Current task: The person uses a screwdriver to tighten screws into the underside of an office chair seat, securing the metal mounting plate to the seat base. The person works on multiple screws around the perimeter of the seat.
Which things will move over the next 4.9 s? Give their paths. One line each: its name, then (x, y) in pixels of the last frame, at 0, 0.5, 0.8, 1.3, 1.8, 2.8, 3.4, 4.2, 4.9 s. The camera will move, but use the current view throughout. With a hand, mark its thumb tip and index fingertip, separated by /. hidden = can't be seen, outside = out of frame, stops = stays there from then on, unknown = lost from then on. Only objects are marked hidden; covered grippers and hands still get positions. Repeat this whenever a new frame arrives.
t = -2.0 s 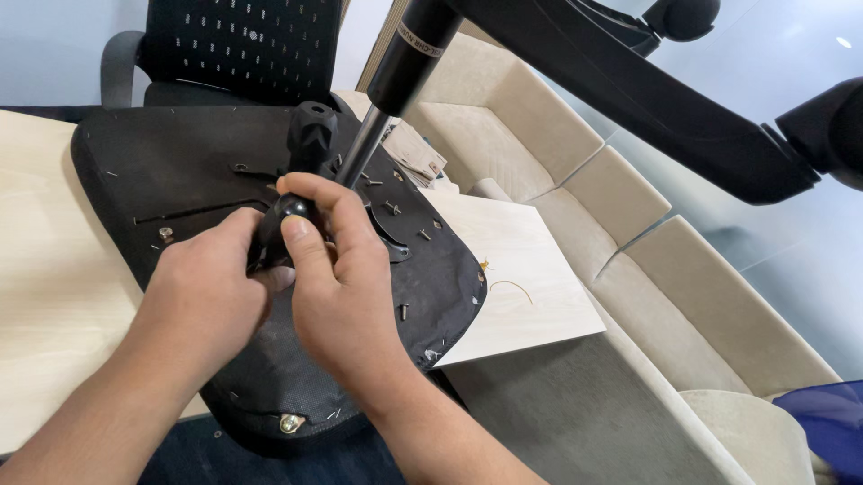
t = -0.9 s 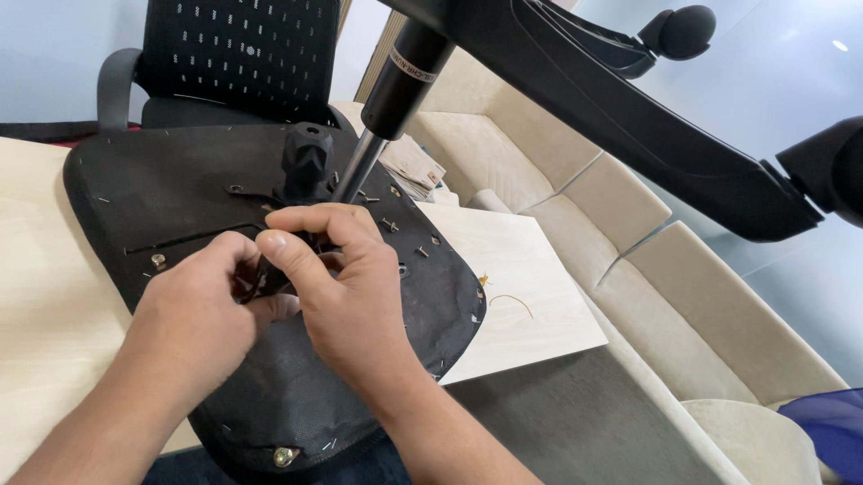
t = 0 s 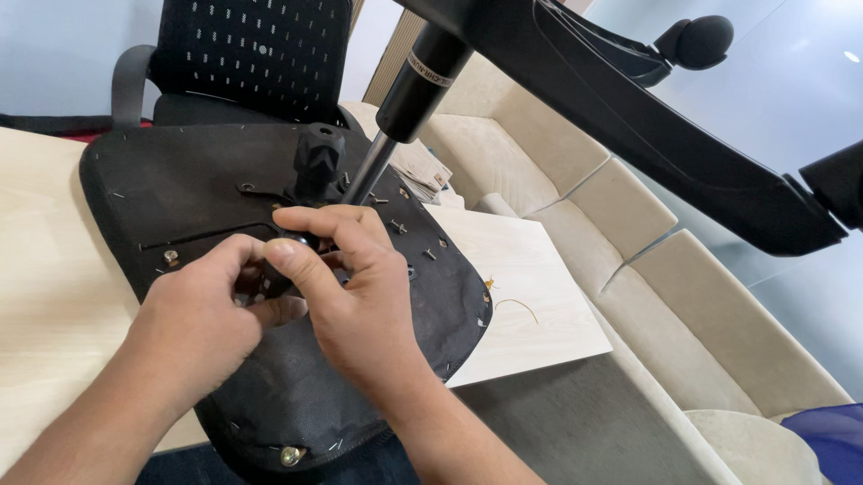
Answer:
black-handled screwdriver: (274, 273) (270, 273) (274, 267) (266, 264) (262, 264) (257, 262) (250, 272) (255, 279) (253, 272)
left hand: (302, 304)/(279, 287) (299, 293)/(268, 268) (288, 299)/(253, 285) (288, 291)/(254, 280) (272, 294)/(260, 267) (270, 295)/(245, 268) (260, 306)/(240, 281) (283, 302)/(263, 272) (270, 302)/(246, 275)
right hand: (278, 248)/(278, 219) (271, 244)/(269, 212) (282, 265)/(278, 223) (274, 265)/(274, 221) (263, 258)/(268, 214) (272, 261)/(264, 216) (248, 269)/(242, 228) (250, 265)/(248, 221) (252, 254)/(250, 224)

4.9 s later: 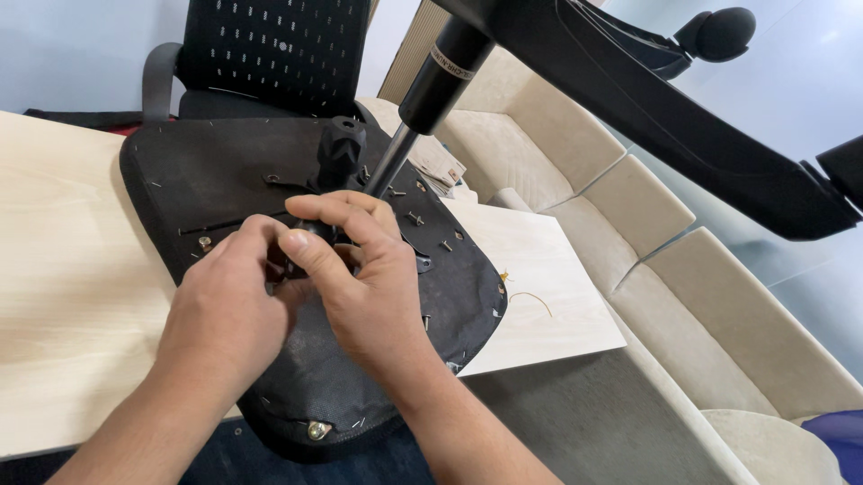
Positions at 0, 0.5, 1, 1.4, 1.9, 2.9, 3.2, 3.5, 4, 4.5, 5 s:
black-handled screwdriver: (290, 256) (287, 252) (277, 249) (286, 240) (295, 246) (285, 237) (283, 252) (288, 261) (302, 260) (302, 269) (300, 274)
left hand: (303, 286)/(280, 260) (311, 288)/(277, 255) (308, 270)/(273, 251) (286, 282)/(287, 234) (311, 291)/(286, 249) (303, 280)/(280, 239) (308, 281)/(276, 237) (311, 281)/(291, 254) (322, 286)/(306, 267) (325, 290)/(300, 280) (319, 292)/(294, 285)
right hand: (293, 237)/(290, 209) (292, 232)/(292, 204) (283, 227)/(272, 198) (276, 242)/(283, 199) (293, 239)/(297, 201) (303, 221)/(282, 188) (276, 221)/(260, 202) (279, 212)/(264, 204) (291, 276)/(262, 259) (307, 298)/(260, 275) (308, 295)/(287, 291)

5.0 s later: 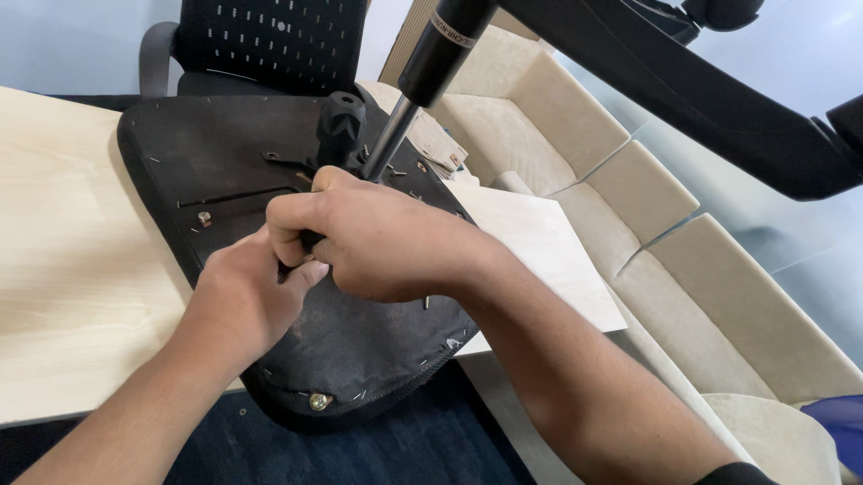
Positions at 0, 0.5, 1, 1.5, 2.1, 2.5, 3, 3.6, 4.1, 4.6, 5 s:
black-handled screwdriver: (305, 244) (304, 242) (303, 241) (303, 230) (375, 220) (428, 254) (426, 282) (392, 319) (386, 323) (412, 302) (439, 282)
black office chair seat with wheeled base: (307, 237) (307, 237) (307, 237) (307, 237) (307, 237) (307, 237) (307, 237) (307, 237) (307, 237) (342, 224) (365, 222)
long metal screw: hidden hidden hidden hidden (272, 259) (305, 254) (340, 271) stops
left hand: (324, 264)/(299, 258) (324, 265)/(300, 251) (313, 274)/(290, 253) (277, 302)/(276, 282) (272, 275)/(265, 272) (310, 263)/(310, 245) (211, 265)/(210, 244) (236, 270)/(215, 282) (233, 280)/(206, 289) (261, 294)/(223, 298) (305, 312)/(231, 325)
right hand: (314, 262)/(293, 258) (302, 264)/(284, 245) (314, 254)/(285, 238) (282, 252)/(287, 206) (413, 196)/(418, 167) (473, 236)/(476, 229) (496, 272)/(475, 276) (457, 321)/(437, 329) (448, 318)/(437, 334) (469, 287)/(459, 306) (489, 260)/(480, 282)

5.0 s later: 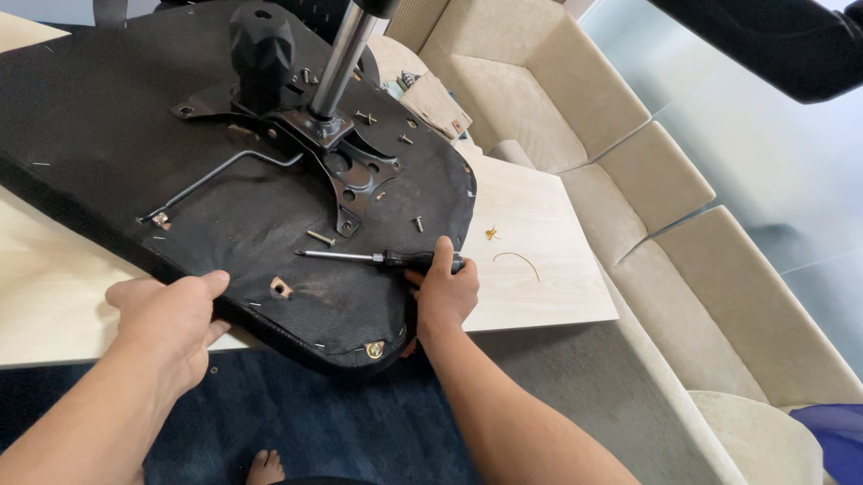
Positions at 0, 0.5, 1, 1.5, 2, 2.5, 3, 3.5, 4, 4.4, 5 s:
black-handled screwdriver: (387, 259) (394, 251) (373, 299) (396, 290) (419, 276) (424, 261) (442, 245) (370, 230) (316, 235) (300, 240) (275, 229)
black office chair seat with wheeled base: (256, 178) (249, 175) (266, 174) (246, 180) (238, 185) (236, 201) (224, 201) stops
left hand: (221, 284)/(138, 295) (118, 232)/(55, 241) (100, 190)/(87, 220) (107, 207)/(78, 217) (107, 266)/(62, 288) (123, 307)/outside (304, 276)/(293, 251) (248, 282)/(249, 264) (264, 289)/(268, 278) (265, 298)/(262, 289) (263, 299)/(251, 298)
right hand: (443, 236)/(436, 261) (457, 247)/(439, 261) (448, 296)/(433, 308) (461, 277)/(452, 295) (476, 256)/(465, 278) (482, 240)/(472, 261) (510, 236)/(495, 248) (407, 175)/(426, 165) (304, 192)/(337, 166) (298, 216)/(295, 173) (255, 208)/(272, 156)

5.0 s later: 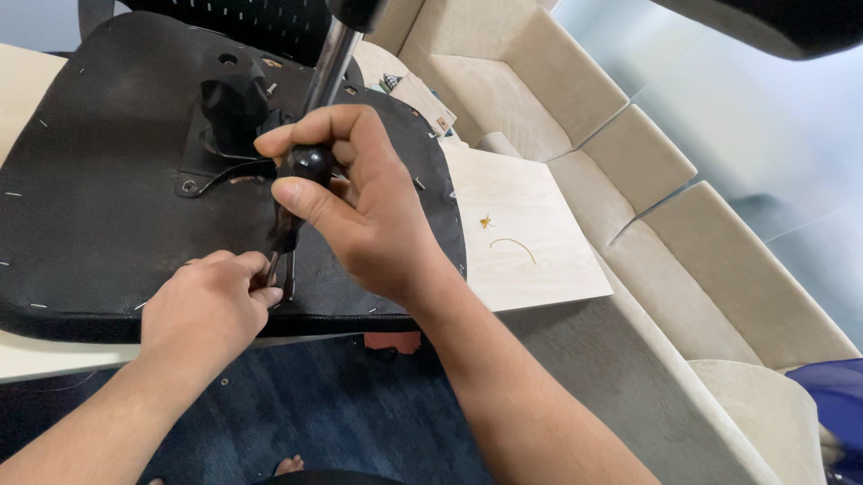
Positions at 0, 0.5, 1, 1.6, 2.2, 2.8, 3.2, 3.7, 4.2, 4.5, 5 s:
black-handled screwdriver: (289, 216) (265, 227) (265, 202) (286, 202) (287, 195) (296, 195) (289, 197) (299, 200) (310, 225) (294, 229) (300, 218)
left hand: (276, 288)/(264, 288) (274, 271)/(268, 274) (283, 221)/(290, 189) (311, 227)/(287, 186) (328, 215)/(287, 162) (310, 227)/(290, 178) (315, 232)/(309, 176) (319, 222)/(311, 164) (339, 244)/(330, 191) (324, 246)/(307, 204) (329, 241)/(324, 185)
right hand: (278, 187)/(291, 140) (265, 181)/(256, 152) (285, 170)/(276, 138) (301, 171)/(300, 146) (301, 163)/(297, 153) (308, 171)/(306, 155) (304, 165)/(300, 153) (317, 168)/(298, 144) (332, 189)/(294, 127) (292, 181)/(270, 160) (303, 161)/(279, 152)

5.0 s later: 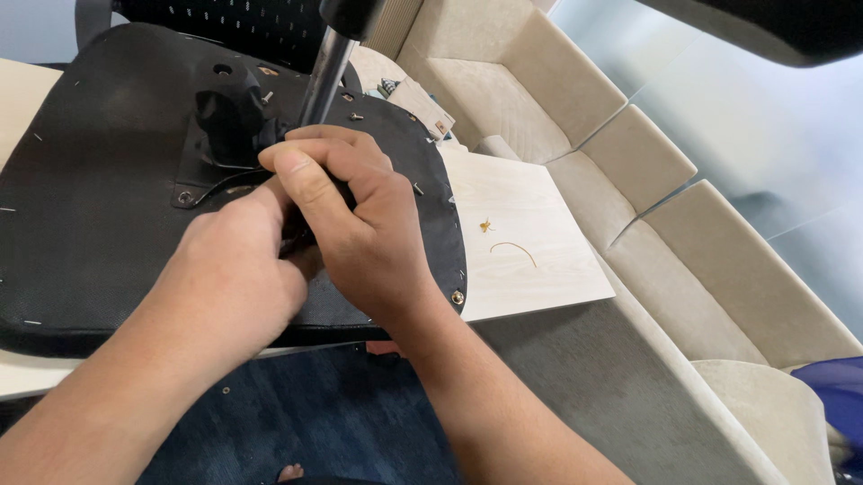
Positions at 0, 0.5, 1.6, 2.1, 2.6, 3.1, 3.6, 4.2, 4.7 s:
black-handled screwdriver: (295, 226) (276, 217) (287, 194) (289, 204) (292, 191) (307, 211) (315, 219) (314, 231) (332, 227)
left hand: (325, 248)/(319, 192) (301, 244)/(276, 200) (310, 225)/(292, 167) (337, 212)/(307, 168) (337, 203)/(315, 154) (332, 247)/(333, 189) (328, 247)/(322, 201) (357, 257)/(334, 208) (360, 255)/(332, 219)
right hand: (295, 169)/(270, 160) (273, 170)/(255, 144) (269, 178)/(286, 125) (302, 150)/(289, 141) (322, 165)/(300, 141) (335, 202)/(327, 177) (346, 205)/(326, 184) (329, 195)/(331, 176) (341, 202)/(356, 176)

